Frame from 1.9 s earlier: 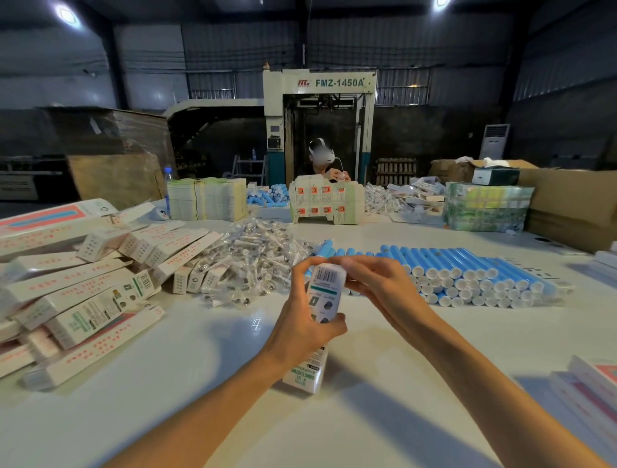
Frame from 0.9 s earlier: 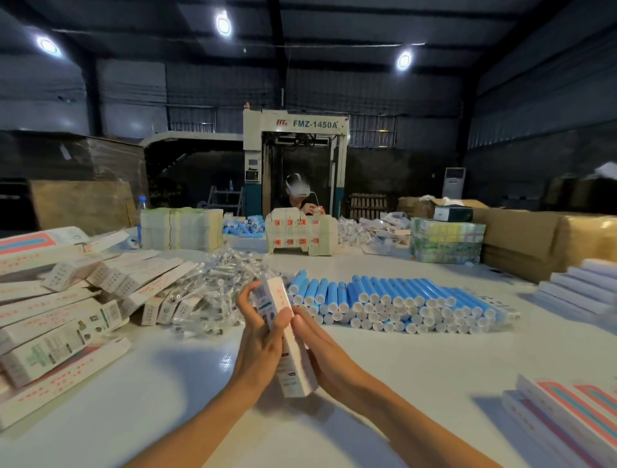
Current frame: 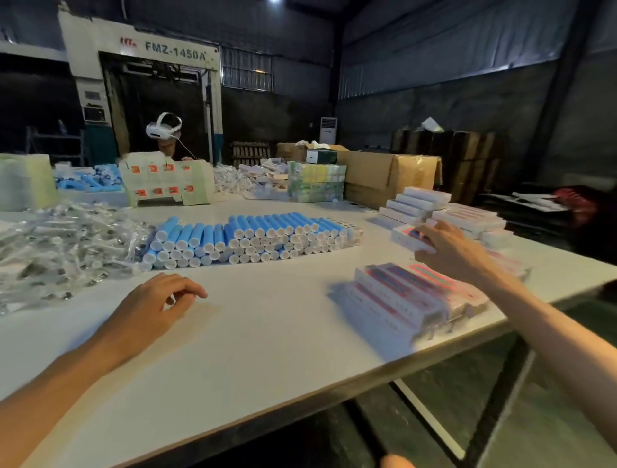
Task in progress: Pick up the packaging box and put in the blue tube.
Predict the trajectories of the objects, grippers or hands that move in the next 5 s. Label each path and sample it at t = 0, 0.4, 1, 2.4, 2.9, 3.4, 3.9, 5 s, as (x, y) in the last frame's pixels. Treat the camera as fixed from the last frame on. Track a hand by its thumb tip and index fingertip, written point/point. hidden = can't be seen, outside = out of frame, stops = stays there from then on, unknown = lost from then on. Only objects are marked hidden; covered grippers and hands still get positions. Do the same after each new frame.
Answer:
white printed packaging box: (424, 244) (457, 264) (456, 267) hidden hidden hidden hidden hidden
white printed packaging box: outside outside outside outside (78, 270) (82, 266) (92, 260) (18, 259)
left hand: (192, 299)/(205, 300) (192, 304)/(207, 295) (189, 299)/(203, 296) outside (79, 245)/(106, 256) (117, 255)/(118, 250) (146, 255)/(133, 239) (64, 251)/(64, 240)
right hand: (415, 253)/(414, 233) (445, 265)/(449, 248) (237, 238)/(235, 248) (148, 310)/(140, 315) (181, 232)/(181, 234) (161, 235)/(168, 229) (193, 187)/(215, 172) (123, 232)/(110, 214)

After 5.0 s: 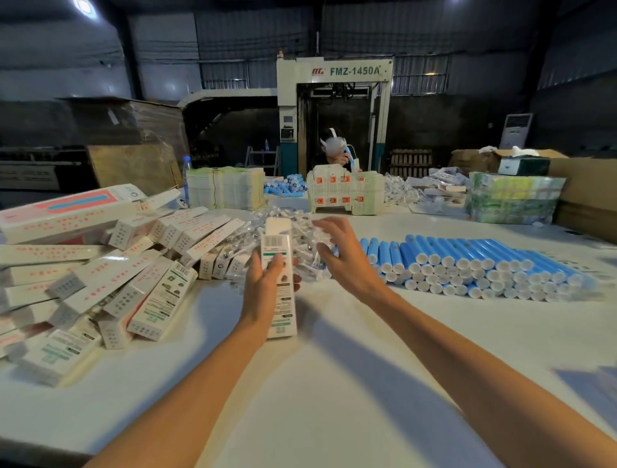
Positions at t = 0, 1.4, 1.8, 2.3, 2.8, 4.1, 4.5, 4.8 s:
white printed packaging box: (280, 280) (263, 275) (303, 287) (370, 297) (373, 297) (372, 303) (366, 306) (365, 308)
small part in clear wrapper: hidden hidden (372, 256) (426, 208) (371, 224) hidden hidden hidden
left hand: (279, 255)/(280, 245) (262, 252)/(266, 247) (304, 265)/(307, 255) (375, 278)/(363, 265) (379, 279)/(365, 266) (392, 303)/(367, 242) (387, 308)/(362, 244) (382, 313)/(362, 243)
right hand: (321, 244)/(312, 226) (299, 271)/(296, 261) (374, 263)/(376, 231) (418, 207)/(434, 184) (361, 227)/(364, 216) (390, 244)/(384, 238) (381, 242)/(380, 238) (385, 237)/(381, 239)

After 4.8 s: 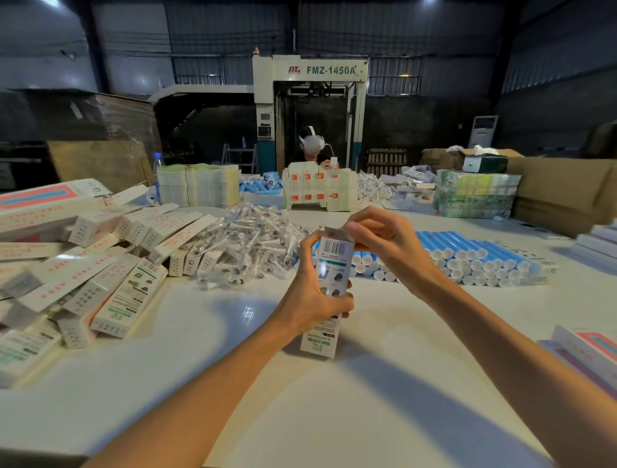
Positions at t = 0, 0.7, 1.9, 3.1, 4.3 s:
white printed packaging box: (328, 294) (323, 296) (331, 298) outside hidden
left hand: (348, 301)/(328, 235) (346, 302)/(324, 228) (304, 245)/(305, 250) (366, 348)/(383, 355) (219, 271)/(201, 253)
right hand: (348, 228)/(345, 230) (347, 240)/(343, 239) (325, 265)/(307, 275) outside (334, 287)/(332, 297)

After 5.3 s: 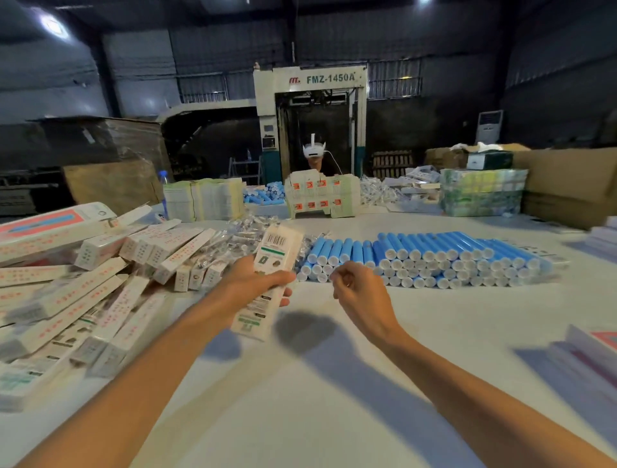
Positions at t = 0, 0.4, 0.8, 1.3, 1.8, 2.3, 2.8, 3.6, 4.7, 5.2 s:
white printed packaging box: (267, 283) (285, 292) (296, 291) (297, 295) (296, 291) (291, 288) (228, 284) (243, 282) (308, 298) (306, 298)
blue tube: hidden hidden hidden (376, 247) (350, 187) (309, 207) hidden hidden hidden hidden
small part in clear wrapper: hidden hidden hidden hidden hidden hidden hidden (290, 261) (315, 227) hidden
left hand: (295, 279)/(285, 267) (282, 262)/(307, 274) (301, 268)/(304, 265) (304, 272)/(308, 265) (310, 272)/(305, 260) (303, 264)/(302, 254) (224, 258)/(231, 259) (247, 263)/(250, 256) (321, 285)/(316, 268) (318, 282)/(299, 238)
right hand: (336, 276)/(333, 283) (382, 240)/(387, 236) (384, 254)/(385, 235) (376, 259)/(383, 230) (338, 191)/(384, 153) (303, 230)/(306, 177) (319, 254)/(308, 245) (303, 258)/(293, 248) (305, 231)/(305, 233) (317, 272)/(318, 241)

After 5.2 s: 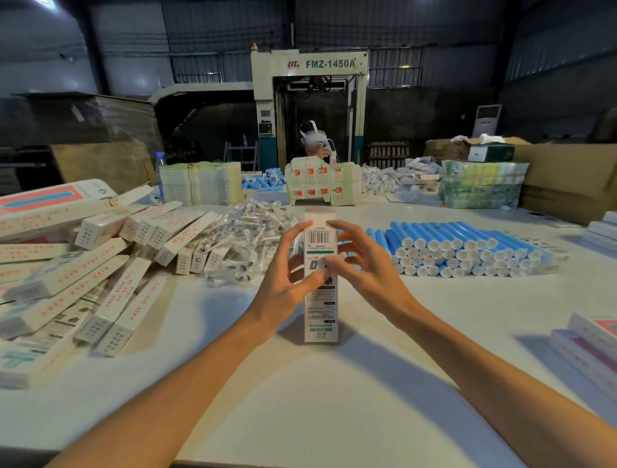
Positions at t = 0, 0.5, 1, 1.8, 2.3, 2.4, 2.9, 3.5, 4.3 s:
white printed packaging box: (321, 282) (322, 280) (316, 285) (313, 288) (303, 292) (302, 294) (309, 306) (306, 308) (378, 289)
left hand: (328, 267)/(309, 223) (330, 270)/(315, 230) (337, 297)/(310, 226) (333, 301)/(313, 225) (338, 272)/(306, 230) (334, 263)/(306, 231) (311, 247)/(315, 243) (310, 247)/(313, 245) (322, 283)/(322, 259)
right hand: (327, 257)/(329, 226) (341, 215)/(343, 202) (330, 222)/(326, 218) (333, 234)/(336, 232) (324, 238)/(324, 238) (320, 245)/(324, 240) (327, 248)/(323, 245) (325, 249)/(327, 252) (354, 263)/(351, 251)

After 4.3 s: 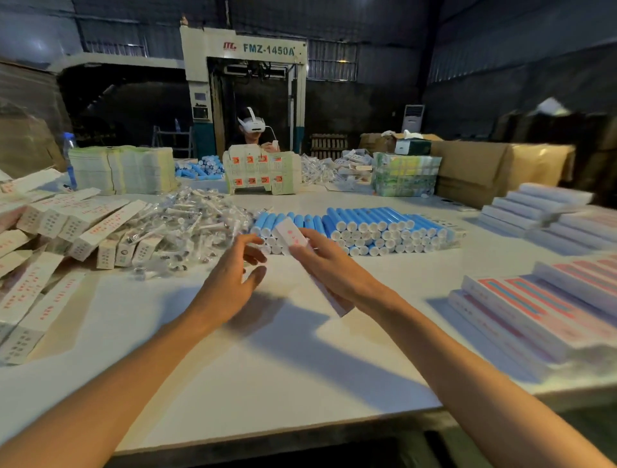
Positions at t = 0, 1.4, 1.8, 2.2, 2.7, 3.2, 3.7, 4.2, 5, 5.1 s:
white printed packaging box: (42, 315) (42, 315) (42, 315) (29, 305) (146, 297) (219, 261) (222, 246) (229, 250) (234, 257) (238, 259)
left hand: (262, 266)/(262, 243) (267, 298)/(284, 295) (229, 267)/(229, 260) (82, 297)/(52, 285) (157, 280)/(135, 277) (202, 247)/(215, 243) (231, 241)/(236, 239) (244, 245)/(244, 238) (253, 254)/(250, 244) (256, 255)/(253, 245)
right hand: (290, 244)/(288, 234) (302, 244)/(308, 255) (273, 275)/(285, 288) (270, 277)/(280, 291) (270, 277)/(282, 291) (269, 279)/(279, 293) (309, 228)/(305, 232) (334, 226)/(334, 214) (268, 160)/(307, 121) (260, 173)/(293, 128)

